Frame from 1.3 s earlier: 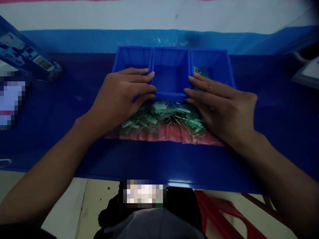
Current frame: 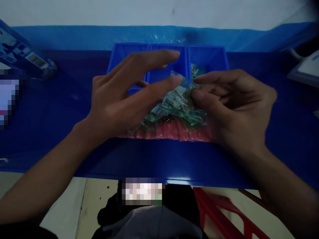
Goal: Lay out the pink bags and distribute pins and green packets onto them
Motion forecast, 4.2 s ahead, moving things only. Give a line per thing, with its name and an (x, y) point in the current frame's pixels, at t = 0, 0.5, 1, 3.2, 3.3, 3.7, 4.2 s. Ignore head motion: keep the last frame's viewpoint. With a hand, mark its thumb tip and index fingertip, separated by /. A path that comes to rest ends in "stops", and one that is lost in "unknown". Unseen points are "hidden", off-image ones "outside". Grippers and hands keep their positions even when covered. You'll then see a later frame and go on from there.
green packet of anchors and screws: (177, 96) (182, 95) (183, 97) (178, 80) (182, 85) (219, 70) (212, 76)
left hand: (162, 98)/(182, 82) (173, 102)/(184, 79) (165, 103)/(163, 96) (160, 85)/(150, 74) (171, 93)/(165, 92) (156, 74)/(167, 77) (154, 71)/(166, 78)
right hand: (190, 94)/(195, 80) (194, 105)/(218, 51) (191, 109)/(180, 91) (199, 104)/(215, 62) (196, 104)/(222, 51) (232, 67)/(228, 63) (216, 78)/(224, 75)

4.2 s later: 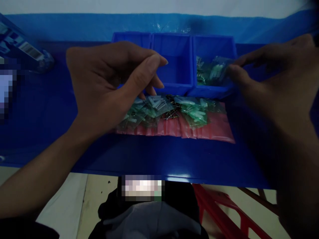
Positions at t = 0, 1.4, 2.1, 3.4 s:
green packet of anchors and screws: (218, 69) (225, 60) (210, 72) hidden
green packet of anchors and screws: (159, 105) (159, 105) (159, 105) (200, 74)
left hand: (157, 59)/(171, 67) (158, 60)/(168, 66) (148, 75)/(155, 68) unknown
right hand: (223, 71)/(232, 68) (251, 48)/(229, 46) (256, 59)/(235, 56) (201, 103)/(206, 93)

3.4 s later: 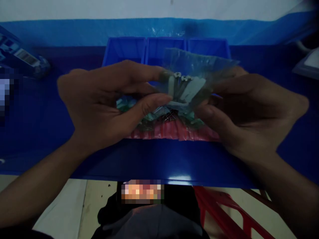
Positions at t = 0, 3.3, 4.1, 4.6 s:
green packet of anchors and screws: (190, 81) (202, 68) stops
green packet of anchors and screws: hidden (185, 92) (182, 88) (189, 83)
right hand: (194, 108)/(197, 99) (203, 86)/(214, 59) (194, 96)/(207, 71) (203, 90)/(208, 90)

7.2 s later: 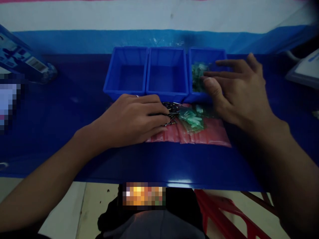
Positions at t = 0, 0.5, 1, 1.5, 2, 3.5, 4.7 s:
green packet of anchors and screws: (149, 119) (149, 119) (149, 119) (148, 117) (176, 101) (181, 101) (198, 60)
left hand: (165, 124)/(167, 121) (151, 95)/(160, 84) (151, 94)/(155, 88) (142, 80)/(150, 76) (156, 98)/(177, 93) (171, 93)/(163, 71) (155, 78)/(156, 72)
right hand: (202, 82)/(197, 85) (186, 102)/(179, 91) (186, 105)/(180, 96) (165, 149)/(158, 138) (193, 97)/(187, 91) (196, 103)/(189, 88) (192, 108)/(190, 93)

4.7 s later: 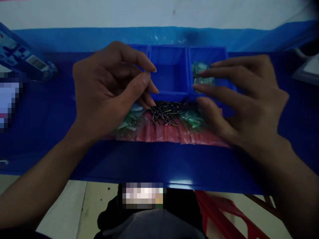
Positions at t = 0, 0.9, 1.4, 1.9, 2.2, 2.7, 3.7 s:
green packet of anchors and screws: (134, 118) (136, 117) (180, 75) (164, 85) (168, 79) (181, 93) (202, 71)
left hand: (155, 76)/(156, 71) (149, 68)/(153, 62) (157, 99)/(181, 65) (156, 89)/(183, 56) (156, 89)/(168, 75) (156, 85)/(172, 47) (135, 73)/(145, 68)
right hand: (193, 108)/(192, 93) (149, 155)/(144, 135) (193, 107)/(192, 80) (179, 89)/(181, 76) (185, 85)/(183, 66) (197, 89)/(193, 76) (210, 75)/(198, 69)

